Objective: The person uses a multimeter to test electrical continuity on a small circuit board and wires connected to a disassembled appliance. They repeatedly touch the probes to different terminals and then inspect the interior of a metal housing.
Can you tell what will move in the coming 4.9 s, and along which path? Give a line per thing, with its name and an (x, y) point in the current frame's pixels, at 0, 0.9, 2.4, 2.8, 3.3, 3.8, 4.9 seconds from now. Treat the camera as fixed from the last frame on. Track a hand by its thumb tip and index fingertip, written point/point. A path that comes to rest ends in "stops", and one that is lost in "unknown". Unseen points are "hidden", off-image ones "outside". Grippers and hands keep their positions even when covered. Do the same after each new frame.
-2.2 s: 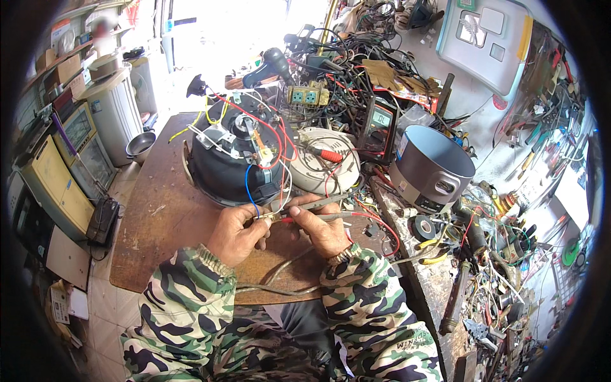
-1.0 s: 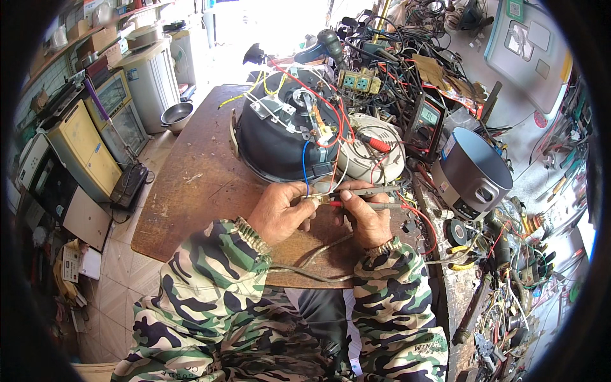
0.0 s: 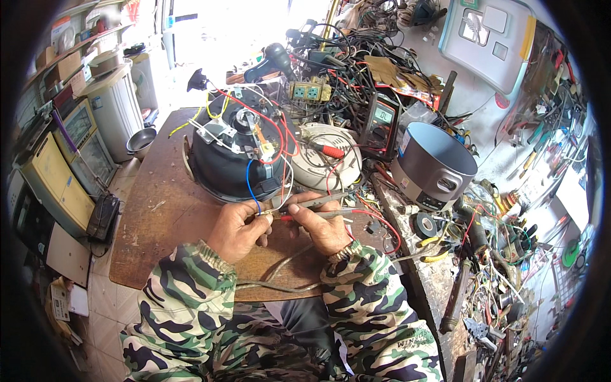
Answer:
small circuit board with wires: (266, 215) (266, 215) (274, 212) (279, 211) (276, 211) (275, 210) (276, 203)
red and black multimeter probes: (313, 208) (312, 208) (320, 206) (330, 201) (331, 197) (330, 196) (346, 208)
left hand: (271, 217)/(274, 219) (271, 218)/(273, 222) (276, 217)/(279, 216) (274, 219)/(280, 212) (268, 229)/(281, 206) (266, 227)/(279, 207) (275, 218)/(279, 199)
right hand: (294, 208)/(287, 206) (294, 206)/(288, 207) (303, 203)/(295, 204) (314, 194)/(306, 196) (317, 187)/(313, 191) (313, 189)/(310, 196) (325, 205)/(322, 213)

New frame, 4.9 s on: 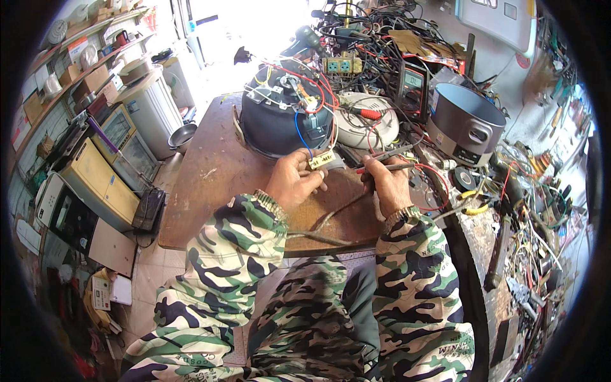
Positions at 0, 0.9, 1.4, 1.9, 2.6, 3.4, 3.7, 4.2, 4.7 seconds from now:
red and black multimeter probes: (387, 161) (392, 187) (389, 190) (383, 202) (379, 213) stops
left hand: (322, 173)/(324, 157) (326, 167)/(327, 152) (329, 170)/(330, 155) (320, 172)/(319, 160) (319, 173)/(317, 165) (319, 166)/(318, 162) (314, 162)/(313, 158) stops
right hand: (367, 159)/(365, 169) (377, 178)/(378, 181) (373, 185)/(375, 186) (365, 196)/(365, 198) (361, 206)/(363, 205) stops

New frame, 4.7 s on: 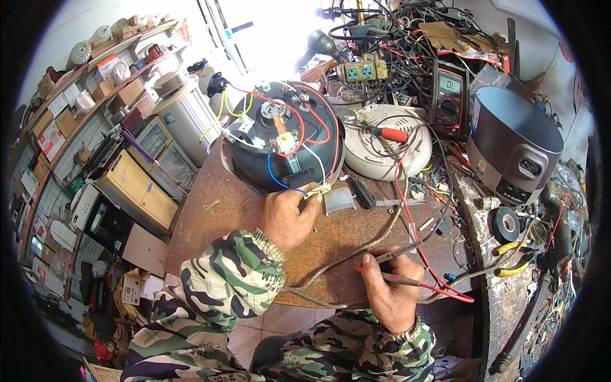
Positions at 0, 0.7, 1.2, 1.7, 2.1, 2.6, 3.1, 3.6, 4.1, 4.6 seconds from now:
small circuit board with wires: (318, 191) (318, 191) (320, 191) (320, 191) (325, 195) (321, 197) (326, 196) (331, 196) stops
red and black multimeter probes: (392, 266) (391, 268) (390, 269) (391, 269) (389, 269) (393, 267) (389, 268) (372, 268) stops
left hand: (316, 196)/(317, 189) (317, 196)/(317, 189) (319, 197)/(319, 190) (319, 198)/(319, 190) (323, 203)/(326, 196) (321, 204)/(324, 199) (323, 202)/(325, 197) (330, 205)/(331, 194) (334, 204)/(338, 196) (329, 204)/(331, 194)

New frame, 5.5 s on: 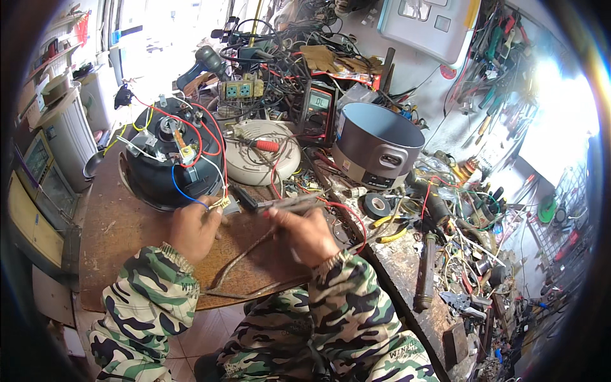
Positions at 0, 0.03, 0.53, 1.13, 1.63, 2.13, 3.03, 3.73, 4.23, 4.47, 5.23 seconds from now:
small circuit board with wires: (219, 203) (219, 204) (218, 202) (235, 202) (228, 201) (225, 204) (222, 209) hidden hidden hidden hidden
red and black multimeter probes: (292, 205) (297, 202) (249, 233) (249, 233) (249, 233) hidden hidden hidden hidden hidden hidden
gray cylindrical metal housing: (378, 146) (378, 146) (378, 146) (388, 141) (329, 99) (252, 178) (232, 190) (228, 191) (221, 192) stops
left hand: (219, 209)/(221, 206) (219, 209)/(221, 206) (221, 209)/(225, 205) (228, 208)/(228, 201) (227, 208)/(224, 202) (217, 205)/(223, 189) (210, 208)/(221, 196) (216, 214)/(229, 202) (219, 216)/(228, 192) (219, 210)/(230, 188) (219, 213)/(231, 196)
right hand: (273, 210)/(273, 212) (277, 205)/(275, 208) (335, 166)/(347, 149) (377, 172)/(386, 160) (339, 196)/(363, 181) (281, 270)/(277, 264) (270, 271)/(267, 267) (264, 266)/(259, 261) (263, 263)/(256, 258) (262, 260)/(256, 256) (261, 257)/(257, 254)

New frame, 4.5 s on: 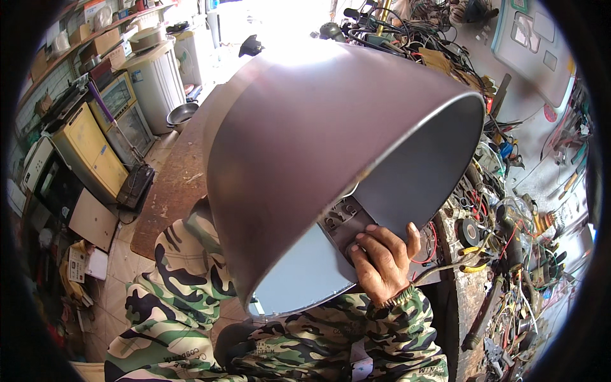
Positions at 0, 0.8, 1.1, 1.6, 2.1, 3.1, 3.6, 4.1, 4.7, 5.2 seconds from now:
gray cylindrical metal housing: (342, 176) (339, 177) (340, 178) (339, 174) (316, 142) (453, 184) (464, 182) (466, 158) (341, 152) (353, 152)
left hand: (333, 194)/(348, 174) (330, 197)/(344, 182) (331, 195)/(343, 187) (331, 196)/(343, 191) (335, 198)/(352, 197) (315, 176)/(334, 173) (316, 174)/(334, 173) (317, 174)/(335, 175) (336, 191)/(352, 196) (327, 184)/(348, 190)
right hand: (359, 257)/(357, 252) (358, 253)/(358, 249) (359, 254)/(359, 250) (362, 249)/(361, 243) (364, 249)/(379, 223) (393, 234)/(414, 217) (404, 215)/(424, 193) (405, 216)/(417, 194) (385, 264)/(392, 227) (396, 253)/(399, 240)

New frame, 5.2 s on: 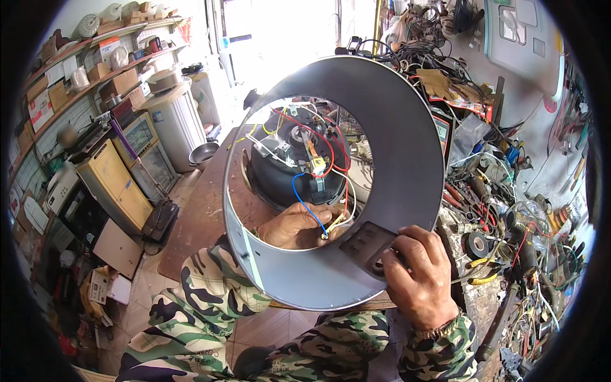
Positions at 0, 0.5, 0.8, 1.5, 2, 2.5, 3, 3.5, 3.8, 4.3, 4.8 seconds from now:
gray cylindrical metal housing: (334, 183) (451, 174) (458, 182) stops
left hand: (326, 212)/(347, 216) (332, 211)/(347, 217) (335, 213)/(350, 220) (339, 216)/(351, 220) (339, 219)/(348, 211) (340, 218)/(351, 213) (340, 218)/(350, 213) (334, 218)/(345, 217) (333, 215)/(344, 216) stops
right hand: (391, 269)/(392, 256) (456, 277)/(469, 262) (462, 251)/(476, 231) (411, 205)/(422, 186) (341, 125)/(338, 128) (336, 120)/(332, 126) (336, 119)/(331, 125) (369, 139)/(365, 148) (370, 161)/(365, 173) (350, 179)/(345, 190) (353, 180)/(356, 193)

